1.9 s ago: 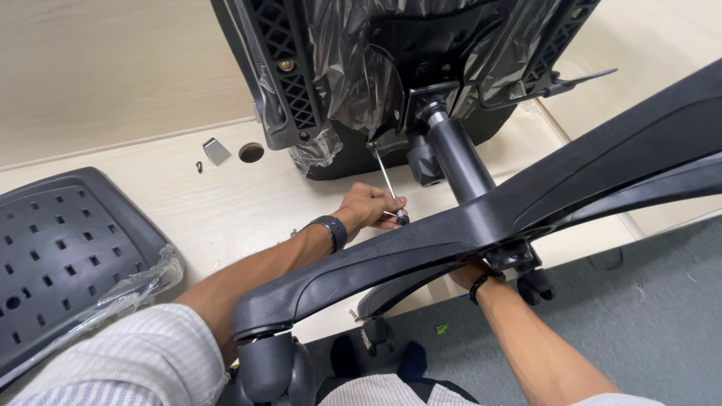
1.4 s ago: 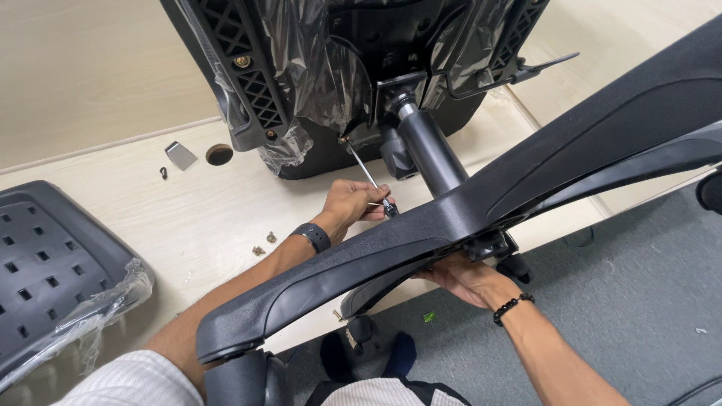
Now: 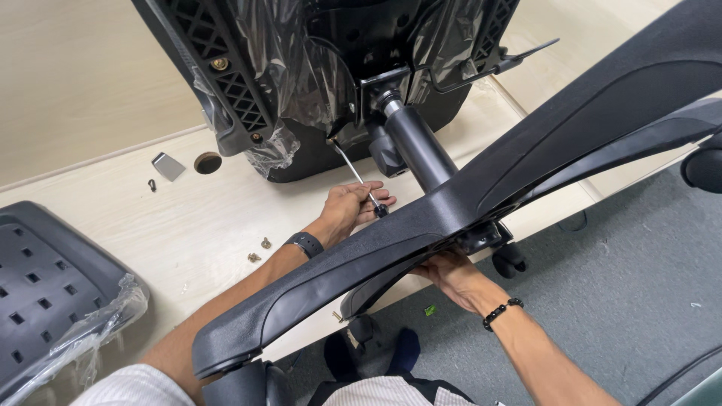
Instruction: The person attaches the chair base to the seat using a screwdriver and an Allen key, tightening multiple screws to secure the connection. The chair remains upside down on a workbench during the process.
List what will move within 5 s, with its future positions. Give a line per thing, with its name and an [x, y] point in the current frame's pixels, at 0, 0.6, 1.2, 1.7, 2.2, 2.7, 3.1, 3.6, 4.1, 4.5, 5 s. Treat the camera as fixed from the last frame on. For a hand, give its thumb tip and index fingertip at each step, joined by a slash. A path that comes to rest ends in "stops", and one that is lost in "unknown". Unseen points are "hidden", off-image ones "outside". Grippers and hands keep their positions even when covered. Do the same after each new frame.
left hand: [363, 186]/[379, 186] [359, 182]/[376, 180] [371, 184]/[372, 195] [369, 178]/[368, 191] [369, 180]/[368, 192] [365, 178]/[368, 188] [371, 185]/[370, 189] [339, 146]/[339, 148] [329, 148]/[327, 158] [329, 148]/[330, 156] [326, 147]/[341, 137]
right hand: [417, 251]/[406, 255] [421, 252]/[410, 253] [420, 255]/[409, 258] [417, 258]/[404, 254] [415, 263]/[404, 260] [405, 261]/[414, 261] [409, 260]/[402, 271] [409, 260]/[402, 275] [414, 263]/[398, 273] [417, 257]/[405, 269] [426, 249]/[412, 266]

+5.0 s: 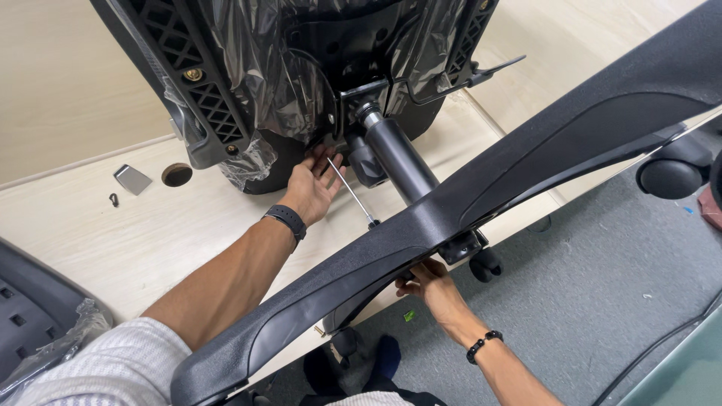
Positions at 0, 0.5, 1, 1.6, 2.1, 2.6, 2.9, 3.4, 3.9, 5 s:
black-handled screwdriver: [371, 221] [360, 219] [358, 219] [352, 220] stops
brass screw: [325, 155] [316, 156] [314, 155] [312, 155] [313, 157] [311, 154] [308, 155] [313, 153] stops
left hand: [309, 158]/[324, 148] [325, 171]/[324, 164] [324, 168]/[322, 162] [322, 167]/[318, 161] [320, 167]/[317, 162] [342, 191]/[347, 194] [341, 188]/[348, 194] [338, 187]/[347, 188] [343, 187]/[348, 195] [343, 187]/[346, 193]
right hand: [412, 258]/[400, 275] [402, 270]/[390, 281] [398, 265]/[393, 274] [389, 263]/[384, 270] [382, 267]/[377, 273] [392, 267]/[392, 270] [390, 258]/[387, 262] [391, 265]/[385, 268] [390, 271]/[392, 268] [386, 264]/[383, 267]

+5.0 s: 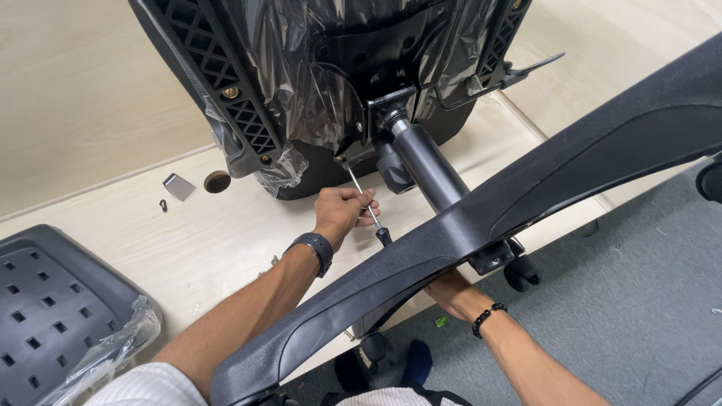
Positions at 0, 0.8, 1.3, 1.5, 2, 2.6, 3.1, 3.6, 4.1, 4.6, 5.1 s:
left hand: [371, 193]/[373, 199] [368, 194]/[373, 199] [370, 195]/[372, 202] [368, 196]/[369, 205] [368, 198]/[370, 206] [368, 195]/[371, 203] [364, 191]/[370, 199] [363, 190]/[372, 197] [360, 188]/[369, 194] [360, 184]/[371, 192] [361, 182]/[374, 189]
right hand: [414, 270]/[411, 272] [412, 272]/[411, 276] [417, 280]/[416, 290] [414, 284]/[422, 297] [411, 283]/[411, 291] [415, 283]/[411, 286] [408, 268]/[410, 260] [423, 276]/[413, 276] [417, 270]/[409, 272] [418, 271]/[421, 265] [435, 276]/[431, 278]

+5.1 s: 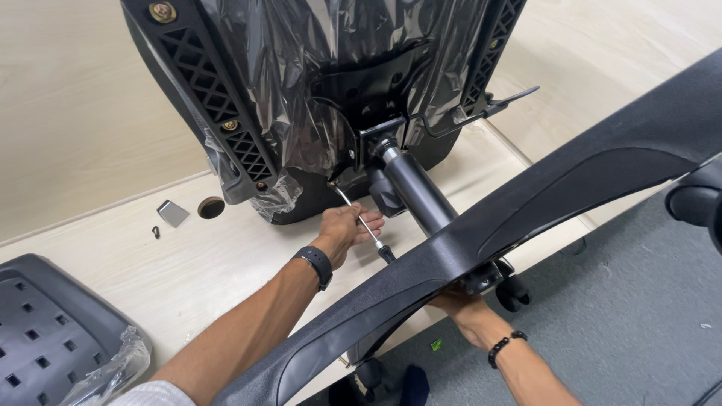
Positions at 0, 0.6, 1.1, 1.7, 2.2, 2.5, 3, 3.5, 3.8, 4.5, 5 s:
black-handled screwdriver: [380, 246] [384, 245] [385, 244] [399, 251] [399, 249] [397, 254] [385, 249] [377, 250] stops
left hand: [356, 204]/[368, 211] [354, 194]/[361, 198] [334, 190]/[340, 190] [335, 189]/[332, 195] [336, 186]/[343, 190] [336, 191]/[344, 191] [341, 195]/[347, 191] [341, 197]/[342, 193] [344, 195]/[343, 192] [347, 193]/[343, 194] [357, 214]/[362, 216]
right hand: [430, 295]/[426, 298] [423, 285]/[415, 292] [419, 291]/[413, 295] [431, 289]/[435, 300] [430, 283]/[431, 297] [427, 279]/[435, 300] [410, 284]/[411, 298] [405, 298]/[401, 299] [402, 299]/[399, 302] [400, 291]/[391, 295] [410, 300]/[413, 285]

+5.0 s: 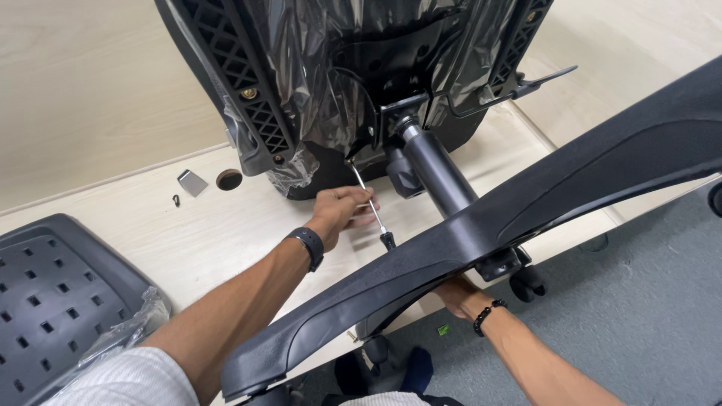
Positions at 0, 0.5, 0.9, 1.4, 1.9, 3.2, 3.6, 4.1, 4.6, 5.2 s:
black-handled screwdriver: [384, 231] [390, 217] [382, 210] [388, 213] [393, 224] [403, 219] [406, 219] [402, 223] [413, 233] [407, 228]
brass screw: [350, 161] [354, 163] [357, 171] [360, 168] [351, 161] [353, 160] [359, 166] [358, 169] [362, 169] [362, 165]
left hand: [370, 191]/[376, 194] [400, 224]/[401, 230] [405, 228]/[411, 230] [391, 218]/[403, 218] [386, 215]/[400, 215] [391, 199]/[404, 208] [365, 169]/[366, 171] [354, 164]/[353, 172] [353, 165]/[364, 167] [358, 166]/[365, 171]
right hand: [419, 282]/[423, 267] [427, 260]/[421, 266] [427, 267]/[424, 267] [437, 280]/[426, 280] [441, 274]/[427, 277] [457, 271]/[448, 271] [455, 269]/[443, 275] [445, 280]/[440, 281] [454, 266]/[452, 280] [440, 262]/[440, 276]

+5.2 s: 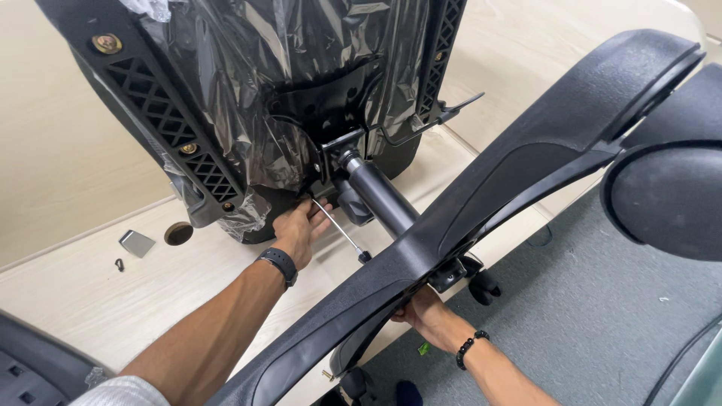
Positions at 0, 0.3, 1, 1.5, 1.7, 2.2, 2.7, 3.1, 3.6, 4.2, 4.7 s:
black-handled screwdriver: [361, 253] [355, 252] [351, 253] stops
right hand: [397, 281]/[399, 294] [388, 288]/[388, 297] [380, 296]/[382, 302] [376, 302]/[371, 302] [376, 304]/[373, 306] [384, 298]/[384, 303] [378, 303]/[382, 307] [381, 294]/[378, 296] [376, 303]/[377, 305] [386, 316]/[385, 309] [376, 291]/[369, 292]

